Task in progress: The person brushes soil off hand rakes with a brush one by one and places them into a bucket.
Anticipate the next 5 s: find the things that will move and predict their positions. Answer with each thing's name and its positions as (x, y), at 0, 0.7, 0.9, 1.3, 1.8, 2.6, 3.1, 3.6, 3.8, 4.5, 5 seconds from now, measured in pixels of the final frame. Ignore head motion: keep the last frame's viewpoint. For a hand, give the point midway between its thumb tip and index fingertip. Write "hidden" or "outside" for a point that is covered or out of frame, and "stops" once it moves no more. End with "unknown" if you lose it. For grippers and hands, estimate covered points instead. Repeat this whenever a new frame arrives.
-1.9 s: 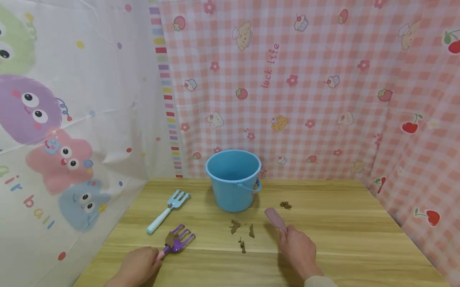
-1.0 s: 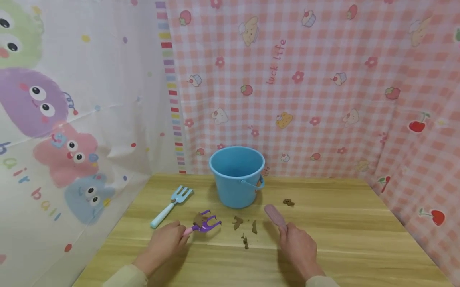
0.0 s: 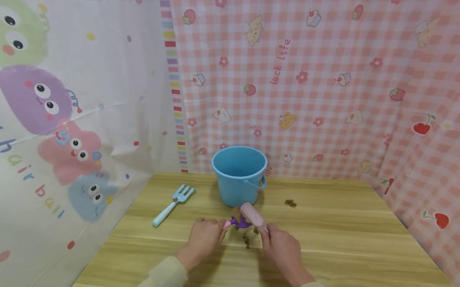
pink brush: (255, 218) (250, 224) (252, 224) (264, 224) (250, 223) (255, 219) (260, 223) (255, 224) (256, 225) (264, 223) (272, 222)
right hand: (261, 226) (256, 232) (258, 233) (266, 232) (256, 231) (259, 228) (263, 229) (260, 232) (262, 234) (268, 229) (274, 228)

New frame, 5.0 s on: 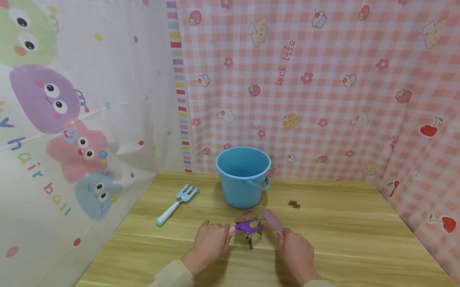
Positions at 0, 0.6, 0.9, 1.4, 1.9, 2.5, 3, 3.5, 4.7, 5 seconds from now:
pink brush: (275, 223) (266, 220) (267, 222) (267, 218) (271, 223) (274, 224) (262, 224) (259, 222) (258, 216) (262, 214)
right hand: (278, 229) (271, 228) (271, 231) (272, 228) (274, 230) (275, 229) (266, 231) (263, 229) (263, 224) (266, 223)

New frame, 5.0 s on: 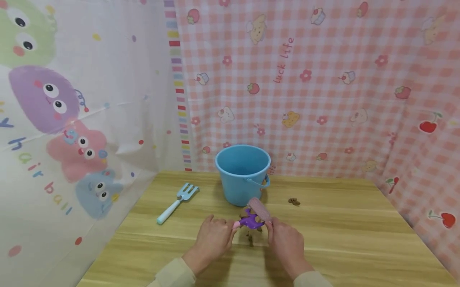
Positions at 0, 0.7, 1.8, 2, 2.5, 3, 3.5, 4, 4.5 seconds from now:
purple hand rake with pink handle: (247, 222) (245, 223) (243, 220) (244, 224) (237, 218) (240, 221) (243, 220) stops
pink brush: (262, 212) (267, 212) (277, 218) (267, 210) (266, 218) (262, 218) (258, 213) (257, 218) (255, 213)
right hand: (266, 221) (270, 221) (277, 224) (271, 221) (270, 227) (269, 226) (264, 223) stops

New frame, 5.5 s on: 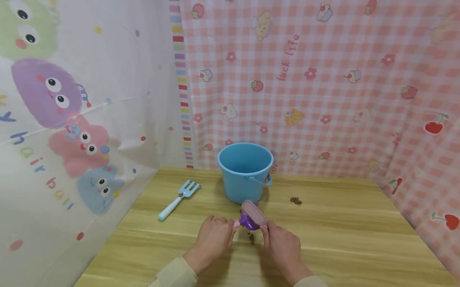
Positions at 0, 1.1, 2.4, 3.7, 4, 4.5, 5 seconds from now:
purple hand rake with pink handle: (245, 222) (246, 222) (247, 226) (248, 225) (248, 226) (247, 230) (249, 232)
pink brush: (257, 216) (270, 209) (277, 209) (274, 216) (271, 218) (257, 225) (256, 227)
left hand: (231, 223) (232, 225) (232, 229) (233, 230) stops
right hand: (262, 226) (273, 219) (280, 221) (279, 227) (275, 228) (265, 233) (263, 233)

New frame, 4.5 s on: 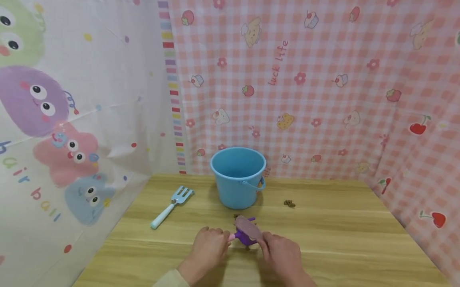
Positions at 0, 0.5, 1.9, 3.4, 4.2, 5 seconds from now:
pink brush: (251, 230) (250, 231) (260, 226) (258, 222) (257, 221) (270, 214)
right hand: (259, 238) (257, 238) (264, 235) (264, 228) (264, 228) (273, 223)

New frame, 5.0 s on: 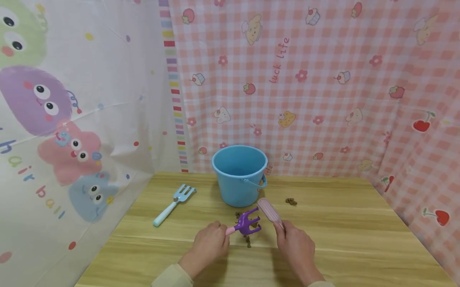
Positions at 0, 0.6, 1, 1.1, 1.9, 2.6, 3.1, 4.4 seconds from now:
purple hand rake with pink handle: (242, 226) (242, 227) (242, 224) (243, 223) (241, 223) (241, 223) (240, 218) (239, 217)
pink brush: (271, 212) (270, 211) (270, 211) (269, 211) (262, 219) (269, 215) (260, 221) (267, 211)
right hand: (275, 221) (273, 220) (273, 220) (272, 219) (267, 226) (271, 225) (265, 229) (271, 220)

